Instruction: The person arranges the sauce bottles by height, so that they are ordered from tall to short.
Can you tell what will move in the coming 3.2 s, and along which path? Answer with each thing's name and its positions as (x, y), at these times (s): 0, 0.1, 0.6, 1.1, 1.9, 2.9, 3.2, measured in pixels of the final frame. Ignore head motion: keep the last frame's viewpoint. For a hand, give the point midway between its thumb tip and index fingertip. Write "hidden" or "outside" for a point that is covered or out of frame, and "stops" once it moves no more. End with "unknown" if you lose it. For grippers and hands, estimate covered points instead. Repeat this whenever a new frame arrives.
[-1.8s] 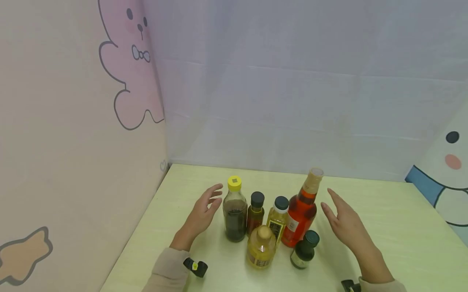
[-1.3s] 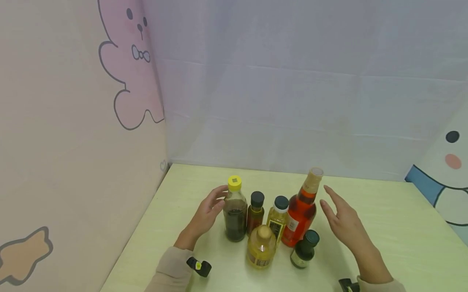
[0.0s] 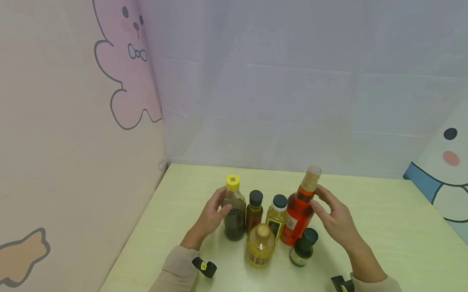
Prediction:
tall red sauce bottle: (299, 211) (299, 211) (299, 211) (299, 211) (299, 210) (296, 202) (296, 200)
right hand: (311, 193) (310, 193) (305, 193) (304, 193) (304, 191) (299, 183) (298, 180)

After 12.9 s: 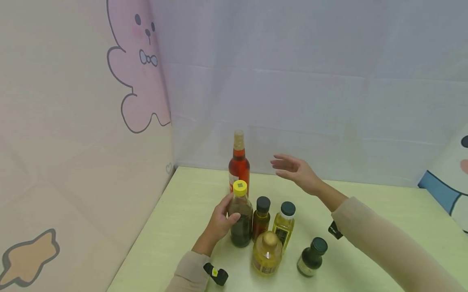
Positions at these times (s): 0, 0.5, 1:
right hand: (274, 165) (278, 170) (283, 176)

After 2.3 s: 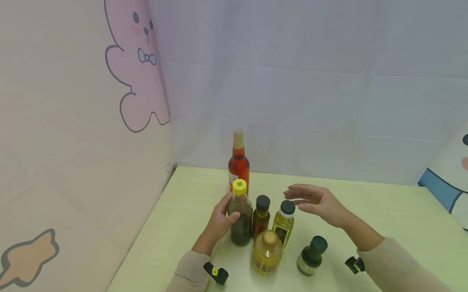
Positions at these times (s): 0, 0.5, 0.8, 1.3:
right hand: (292, 197) (291, 205) (290, 209) (286, 213)

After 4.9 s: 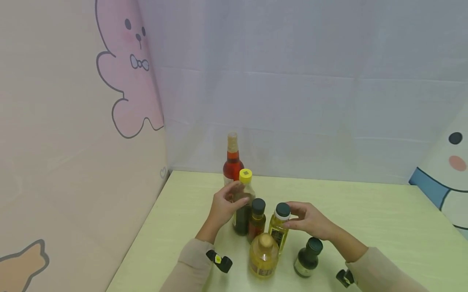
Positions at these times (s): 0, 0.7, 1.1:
dark sauce bottle with yellow cap: (244, 204) (248, 199) (252, 194)
left hand: (244, 191) (249, 186) (253, 183)

